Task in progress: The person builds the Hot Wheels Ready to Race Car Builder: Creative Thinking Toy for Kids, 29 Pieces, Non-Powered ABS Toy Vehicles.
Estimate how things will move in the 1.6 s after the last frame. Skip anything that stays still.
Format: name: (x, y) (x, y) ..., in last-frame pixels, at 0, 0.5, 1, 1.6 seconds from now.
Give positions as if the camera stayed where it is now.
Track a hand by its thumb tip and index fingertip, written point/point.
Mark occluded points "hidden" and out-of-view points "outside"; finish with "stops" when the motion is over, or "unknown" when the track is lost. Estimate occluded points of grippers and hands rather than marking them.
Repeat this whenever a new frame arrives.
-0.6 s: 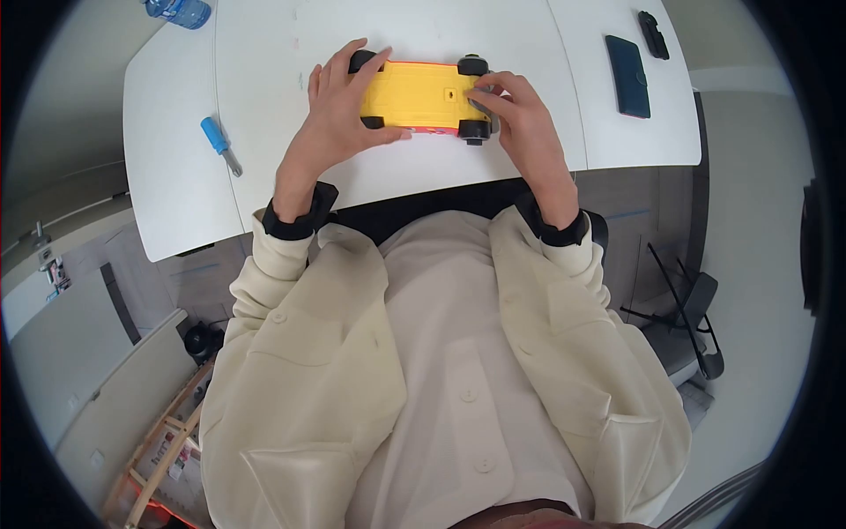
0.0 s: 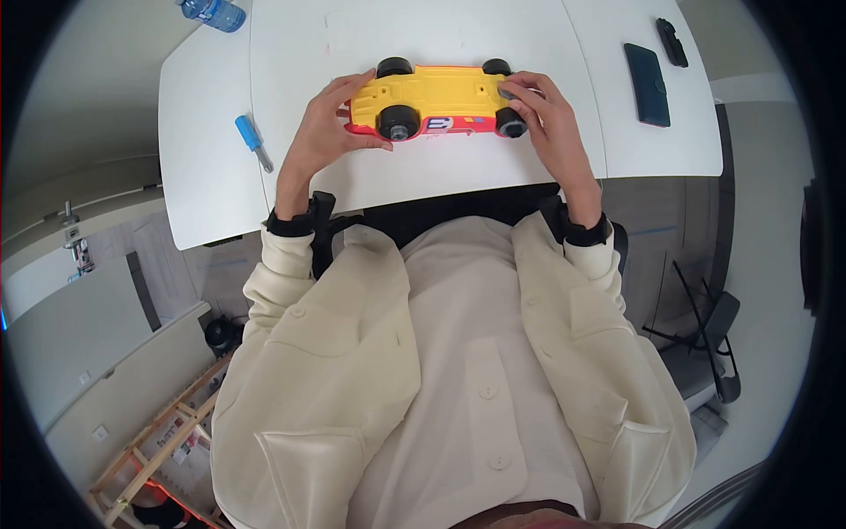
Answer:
red and yellow Hot Wheels toy car: (434, 101) (439, 102) (435, 77) (446, 67)
left hand: (388, 144)/(379, 67) (371, 80)/(359, 93) (421, 94)/(370, 36) (436, 88)/(430, 12)
right hand: (517, 108)/(505, 84) (512, 102)/(523, 69) (511, 112)/(511, 90) (657, 47)/(673, 36)

